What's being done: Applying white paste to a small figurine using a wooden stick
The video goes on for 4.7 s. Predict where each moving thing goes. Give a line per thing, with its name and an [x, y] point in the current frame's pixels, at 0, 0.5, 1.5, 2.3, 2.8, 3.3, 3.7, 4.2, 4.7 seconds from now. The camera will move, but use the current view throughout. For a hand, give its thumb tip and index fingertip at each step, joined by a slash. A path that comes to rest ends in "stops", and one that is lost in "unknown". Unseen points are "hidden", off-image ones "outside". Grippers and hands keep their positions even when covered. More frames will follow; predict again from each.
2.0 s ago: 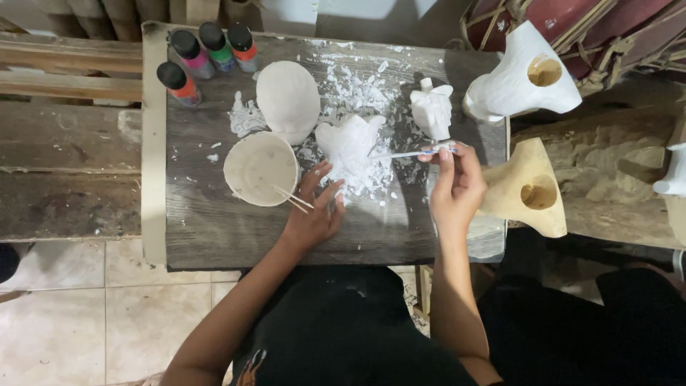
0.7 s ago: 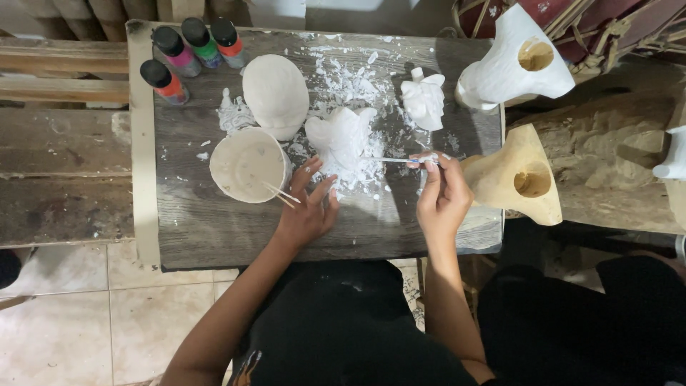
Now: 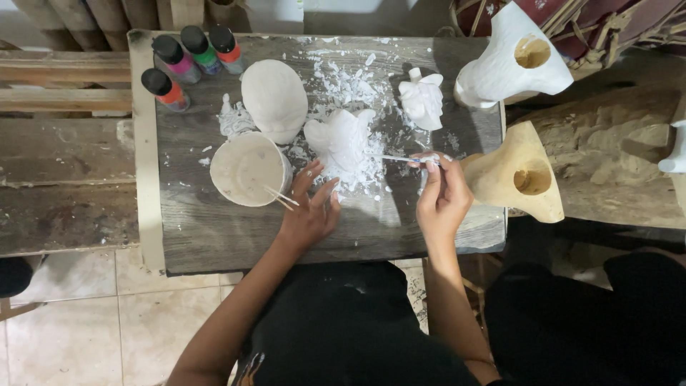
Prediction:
thin paste-covered applicator stick with blue handle: [401, 159] [401, 156] [403, 132] [407, 145] [408, 141] [406, 110] [404, 125] [407, 123] [407, 143]
right hand: [437, 161]/[425, 159] [434, 157]/[422, 156] [438, 135]/[426, 134] [440, 149]/[428, 148] [434, 136]/[428, 133] [449, 102]/[436, 102] [443, 129]/[432, 125] [448, 128]/[438, 124] [441, 146]/[431, 144]

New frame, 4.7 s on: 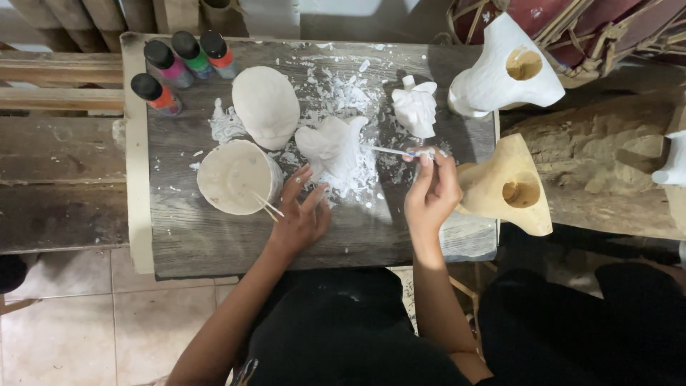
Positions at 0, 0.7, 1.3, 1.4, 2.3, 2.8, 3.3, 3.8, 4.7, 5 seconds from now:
thin paste-covered applicator stick with blue handle: [397, 152] [394, 172] [359, 171] [321, 172] [258, 160] [391, 160] [377, 163] [378, 173] stops
left hand: [323, 195]/[327, 184] [325, 196]/[328, 184] [325, 200]/[324, 180] [322, 204]/[325, 184] [322, 205]/[327, 186] [316, 215]/[320, 193] [321, 205]/[322, 184] stops
right hand: [431, 157]/[421, 155] [426, 176]/[414, 174] [417, 170]/[410, 165] [363, 169]/[360, 166] [272, 152]/[265, 160] [445, 153]/[437, 151] [419, 159]/[411, 157] [424, 170]/[414, 166] stops

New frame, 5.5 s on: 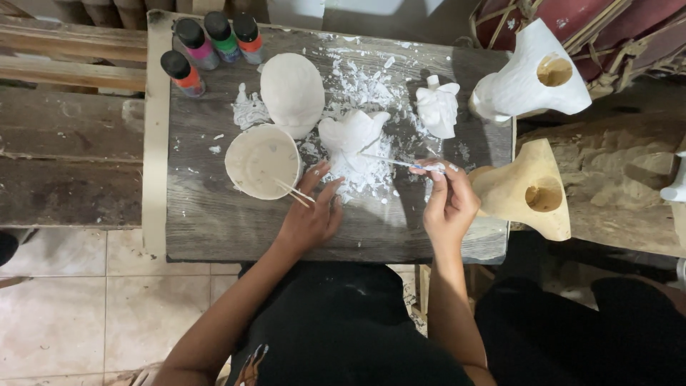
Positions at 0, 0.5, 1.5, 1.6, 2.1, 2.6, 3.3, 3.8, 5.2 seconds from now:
thin paste-covered applicator stick with blue handle: [401, 163] [392, 167] [402, 169] [403, 164] [409, 171] [407, 162] [414, 135] [404, 149] [414, 137]
right hand: [442, 169]/[431, 165] [435, 171]/[423, 169] [440, 170]/[427, 170] [449, 169]/[436, 166] [446, 174]/[433, 173] [446, 168]/[434, 164] [457, 142]/[444, 137] [448, 153]/[436, 149] [462, 145]/[450, 138]

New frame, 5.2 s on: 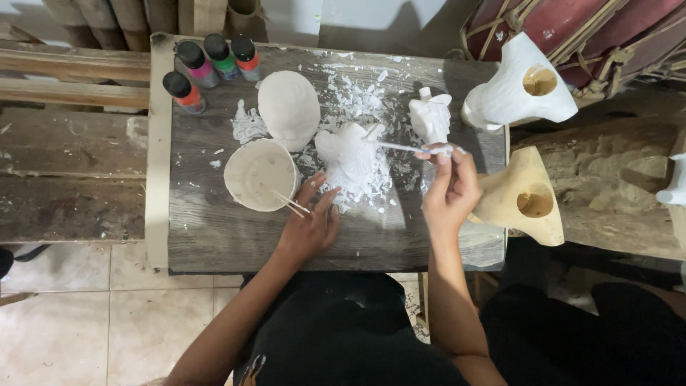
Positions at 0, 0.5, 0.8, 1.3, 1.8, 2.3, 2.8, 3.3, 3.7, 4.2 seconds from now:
thin paste-covered applicator stick with blue handle: [405, 148] [379, 166] [375, 164] [377, 162] [399, 176] [404, 181] [268, 165] [311, 155] [394, 157] [405, 157]
left hand: [334, 206]/[340, 186] [334, 205]/[338, 186] [334, 203]/[339, 184] [333, 202]/[340, 183] [333, 204]/[339, 186] [339, 214]/[341, 197] [339, 209]/[337, 199] [338, 214]/[339, 210] [338, 215]/[334, 214] [333, 213]/[330, 212]
right hand: [451, 154]/[440, 148] [416, 172]/[406, 171] [411, 169]/[400, 168] [419, 175]/[410, 174] [445, 183]/[437, 178] [456, 182]/[449, 180] [274, 169]/[272, 172] [353, 137]/[344, 132] [445, 143]/[439, 142] [455, 150]/[449, 153]

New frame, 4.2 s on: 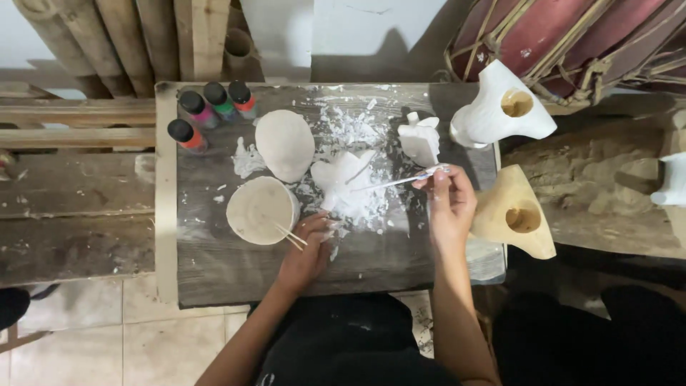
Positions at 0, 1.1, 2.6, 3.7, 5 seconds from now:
thin paste-covered applicator stick with blue handle: [397, 182] [383, 191] [359, 203] [394, 201] [295, 212]
left hand: [332, 239]/[329, 238] [333, 248]/[329, 244] [324, 247]/[325, 237] [325, 251]/[324, 240] [326, 255]/[329, 247]
right hand: [443, 173]/[438, 176] [421, 186]/[417, 187] [389, 198]/[382, 199] [435, 212]/[433, 208] [314, 219]/[309, 212]

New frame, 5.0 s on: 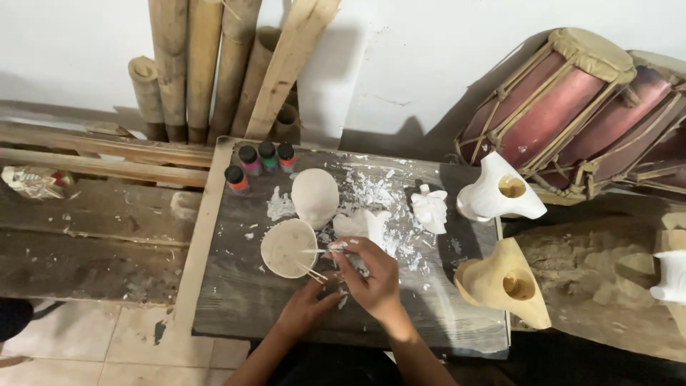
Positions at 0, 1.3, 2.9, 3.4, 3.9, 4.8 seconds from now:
thin paste-covered applicator stick with blue handle: [319, 251] [311, 272] stops
left hand: [335, 302]/[341, 293] [339, 301]/[325, 266] [330, 301]/[343, 274] [317, 288]/[335, 270] [318, 286]/[322, 260] [326, 282]/[339, 255]
right hand: [338, 256]/[334, 250] [411, 247]/[409, 234] [375, 192]/[379, 231] [374, 193]/[378, 235] [402, 206]/[388, 236] [409, 239]/[388, 222]

